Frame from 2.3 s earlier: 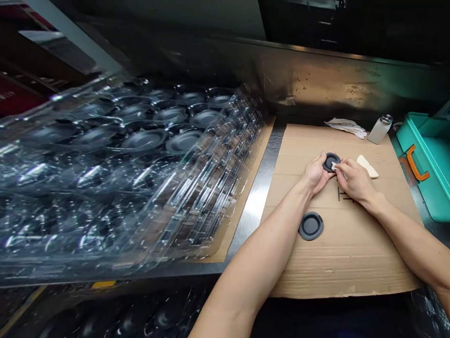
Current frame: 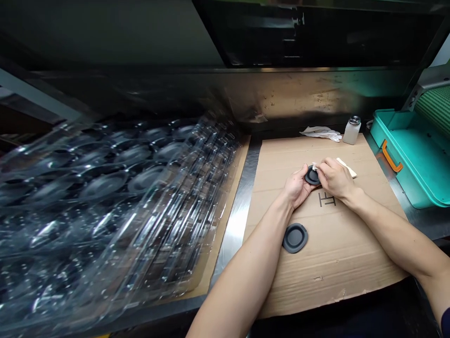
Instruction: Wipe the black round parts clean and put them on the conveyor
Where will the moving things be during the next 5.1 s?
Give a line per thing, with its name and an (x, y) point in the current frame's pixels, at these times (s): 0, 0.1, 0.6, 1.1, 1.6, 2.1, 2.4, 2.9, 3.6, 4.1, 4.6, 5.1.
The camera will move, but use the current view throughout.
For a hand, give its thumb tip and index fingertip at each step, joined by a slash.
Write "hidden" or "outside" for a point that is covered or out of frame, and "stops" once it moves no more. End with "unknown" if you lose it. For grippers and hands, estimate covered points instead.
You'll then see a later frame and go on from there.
black round plastic part: (313, 176) (312, 174) (305, 168) (309, 171) (305, 171) (298, 165) (297, 169) (308, 174) (316, 182) (319, 185) (319, 187) (322, 187)
small white cloth: (315, 168) (318, 168) (335, 188) (335, 188) (335, 188) (335, 188) (335, 188) (322, 169) (325, 173) (328, 178) stops
cream half-round sponge: (347, 167) (347, 167) (343, 166) (317, 162) (330, 158) stops
left hand: (307, 165)/(316, 166) (304, 164)/(315, 165) (295, 161)/(310, 159) (300, 163)/(312, 160) (296, 162)/(309, 159) (289, 159)/(305, 155) (288, 162)/(306, 161) (296, 151)/(315, 162) (316, 163)/(324, 186) (319, 164)/(325, 192) (322, 166)/(325, 193) (325, 168)/(327, 190)
right hand: (320, 169)/(319, 169) (320, 171)/(317, 171) (336, 170)/(339, 164) (312, 177)/(308, 170) (328, 168)/(326, 164) (333, 166)/(332, 161) (333, 166)/(332, 160) (324, 176)/(323, 179) (323, 174)/(324, 175) (326, 178)/(329, 182) stops

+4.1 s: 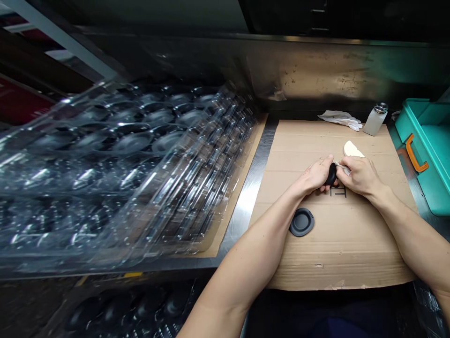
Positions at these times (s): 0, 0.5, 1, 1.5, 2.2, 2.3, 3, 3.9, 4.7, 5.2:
black round plastic part: (331, 174) (332, 176) (334, 177) (336, 178) (320, 160) (319, 157) (318, 157) (325, 157) (330, 156) (308, 155)
small white cloth: (342, 168) (341, 169) (344, 168) (345, 167) (362, 183) (362, 183) (363, 186) (360, 182) stops
cream half-round sponge: (353, 149) (353, 149) (353, 149) (353, 149) (353, 149) (353, 149) (353, 149) (341, 147) (357, 150) (358, 150)
left hand: (335, 152)/(337, 182) (338, 155)/(336, 184) (341, 157)/(339, 181) (343, 155)/(340, 181) (317, 151)/(332, 157) (314, 150)/(329, 154) (311, 150)/(327, 152) (316, 146)/(330, 145) (344, 160)/(325, 132) (314, 151)/(310, 145)
right hand: (339, 168)/(342, 172) (339, 170)/(342, 174) (341, 170)/(343, 174) (343, 169)/(346, 174) (347, 164)/(347, 167) (347, 164)/(348, 167) (346, 166)/(347, 170) (340, 159)/(336, 153) (354, 156)/(353, 150) (354, 156)/(354, 150)

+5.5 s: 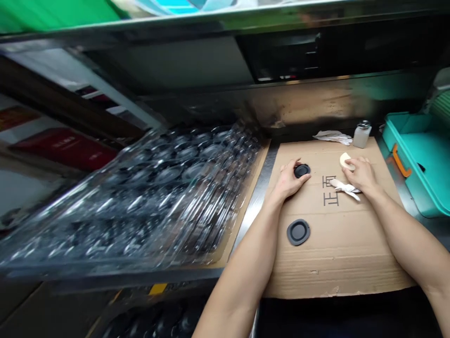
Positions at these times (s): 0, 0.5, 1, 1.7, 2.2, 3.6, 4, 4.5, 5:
black round plastic part: hidden outside outside (312, 175) (308, 175) (308, 172) (307, 172) (315, 181) (316, 185)
small white cloth: (347, 189) (347, 189) (347, 189) (347, 189) (347, 189) (347, 189) (333, 172) (326, 175) (329, 173)
cream half-round sponge: (347, 161) hidden hidden (317, 165) (307, 173) (341, 164) (338, 169) stops
left hand: (309, 175)/(300, 158) (430, 137)/(426, 128) outside (309, 163)/(321, 161) (308, 164)/(318, 161) (300, 163)/(311, 158) (299, 161)/(318, 165) (308, 162)/(331, 175) (312, 159)/(331, 184)
right hand: (344, 167)/(344, 162) (343, 172)/(342, 165) (346, 171)/(344, 167) (314, 181)/(310, 172) (316, 179)/(312, 173) (342, 166)/(343, 161) (334, 173)/(335, 175) (324, 173)/(324, 176) (328, 172)/(329, 175)

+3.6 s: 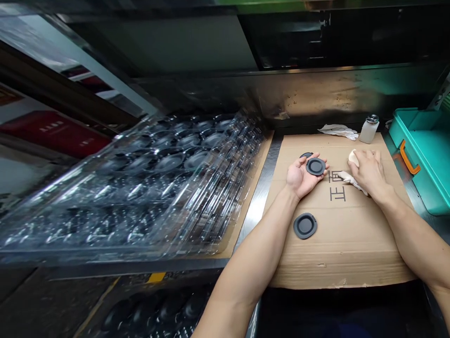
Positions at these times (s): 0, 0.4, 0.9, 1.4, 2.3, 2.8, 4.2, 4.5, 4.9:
black round plastic part: (316, 166) (314, 166) (323, 176) (325, 179) (329, 183) (330, 187) stops
small white cloth: (351, 180) (341, 167) (334, 169) (337, 168) (331, 172) (337, 177) hidden hidden hidden
left hand: (307, 156)/(319, 153) (306, 155)/(325, 159) (315, 156)/(338, 170) (321, 153)/(338, 179) (329, 158)/(339, 185) (334, 162)/(338, 189) stops
right hand: (350, 161)/(350, 157) (342, 168)/(342, 170) (332, 168)/(331, 170) (335, 167)/(336, 170) (333, 175)/(334, 183) (336, 179)/(341, 188) (333, 174)/(334, 182) stops

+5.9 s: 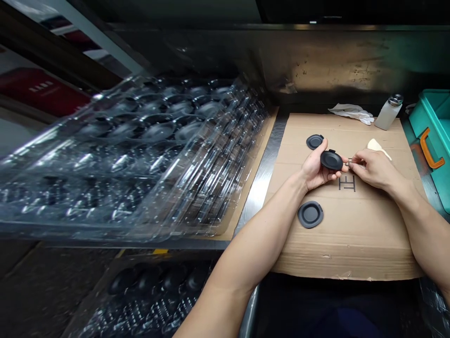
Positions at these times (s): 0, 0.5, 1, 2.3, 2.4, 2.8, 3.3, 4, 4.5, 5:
black round plastic part: (332, 161) (339, 161) (335, 158) (338, 151) (340, 152) (339, 153) (333, 165) (317, 142) (315, 138) (315, 138)
black round plastic part: hidden hidden hidden hidden hidden hidden hidden (442, 166) (442, 166) outside
small white cloth: (351, 162) (343, 154) hidden (350, 169) (351, 173) (372, 179) stops
left hand: (326, 140)/(350, 156) (333, 141)/(352, 144) (333, 144)/(346, 145) (345, 147)/(332, 125) (341, 143)/(332, 126) (353, 156)/(346, 133) (339, 162)/(333, 157) (322, 149)/(318, 129) outside outside
right hand: (353, 165)/(353, 165) (343, 154)/(341, 155) (338, 154)/(333, 156) (351, 167)/(354, 172) (352, 163)/(358, 173) (366, 153)/(370, 144) (366, 153)/(369, 144) (363, 155)/(365, 149) unknown

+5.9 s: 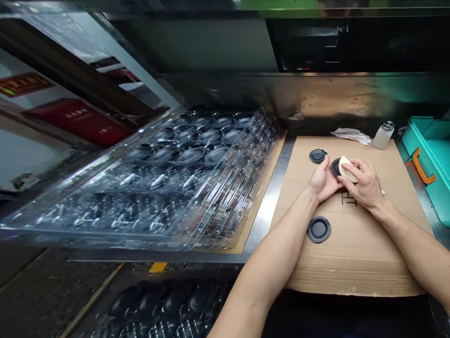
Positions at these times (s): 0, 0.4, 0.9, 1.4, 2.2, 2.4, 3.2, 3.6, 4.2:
small white cloth: (382, 192) (382, 192) (356, 174) (341, 174) (339, 170) (340, 170) (362, 197) stops
cream half-round sponge: (347, 169) (364, 163) (378, 170) (378, 170) (378, 170) (378, 170) (378, 170) (378, 170) (363, 170)
left hand: (332, 157)/(347, 160) (325, 157)/(336, 155) (321, 155)/(335, 157) (339, 163)/(353, 163) (339, 165)/(347, 168) (339, 164)/(348, 167) (328, 158)/(343, 158) (329, 159)/(342, 156) (325, 158)/(337, 154)
right hand: (341, 178)/(340, 166) (359, 168)/(360, 160) (355, 178)/(361, 183) (341, 177)/(337, 179) (340, 175)/(337, 179) (340, 176)/(337, 179) (362, 172)/(363, 177) (372, 165)/(368, 160) (361, 173)/(365, 166)

